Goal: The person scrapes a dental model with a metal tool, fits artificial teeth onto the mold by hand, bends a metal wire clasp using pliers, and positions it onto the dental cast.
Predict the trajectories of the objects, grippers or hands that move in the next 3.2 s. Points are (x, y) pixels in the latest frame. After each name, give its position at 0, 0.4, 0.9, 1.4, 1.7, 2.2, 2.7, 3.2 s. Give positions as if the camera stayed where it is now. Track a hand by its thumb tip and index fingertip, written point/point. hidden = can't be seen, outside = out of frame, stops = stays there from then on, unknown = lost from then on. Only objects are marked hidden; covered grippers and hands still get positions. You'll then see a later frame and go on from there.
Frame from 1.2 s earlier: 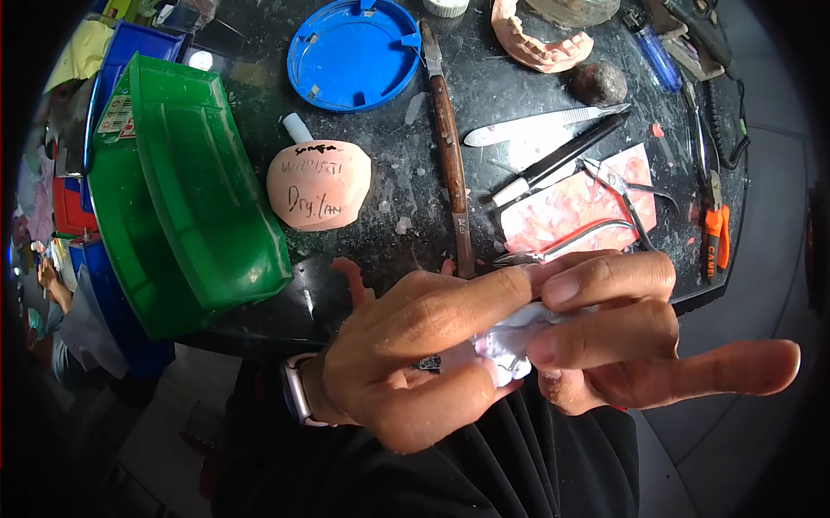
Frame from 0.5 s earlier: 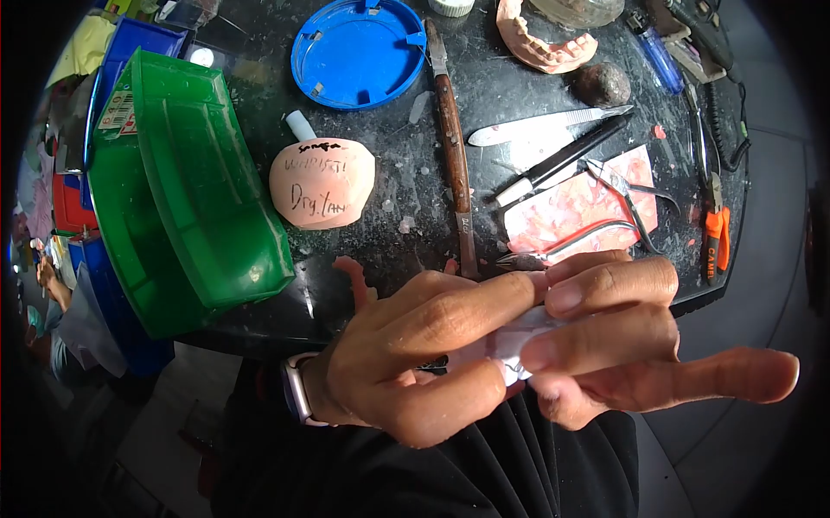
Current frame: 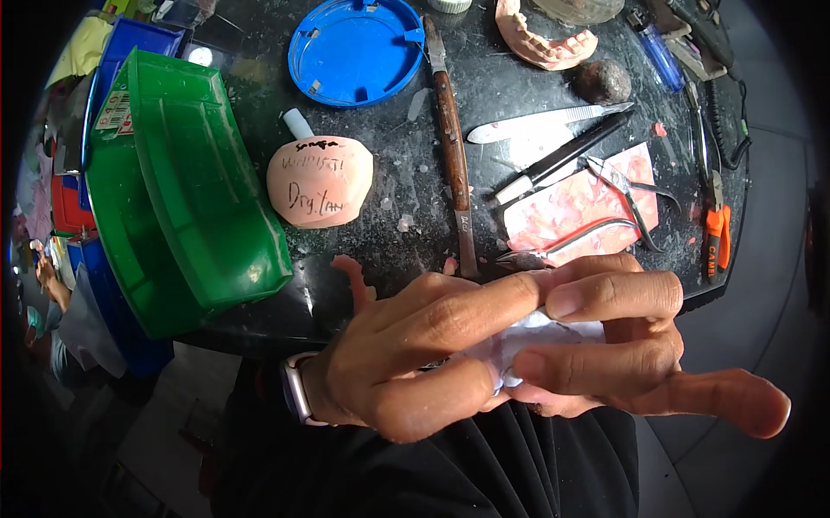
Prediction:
left hand: (526, 348)/(482, 353) (551, 347)/(481, 356) (540, 365)/(482, 354) (547, 362)/(478, 356) (548, 356)/(481, 362) (538, 354)/(484, 368) (524, 350)/(490, 367) (523, 351)/(490, 363)
right hand: (502, 354)/(584, 317) (493, 373)/(690, 339) (492, 378)/(763, 374) (479, 410)/(787, 368) (494, 388)/(771, 368) (487, 386)/(771, 344) (484, 402)/(771, 331) (492, 394)/(764, 356)

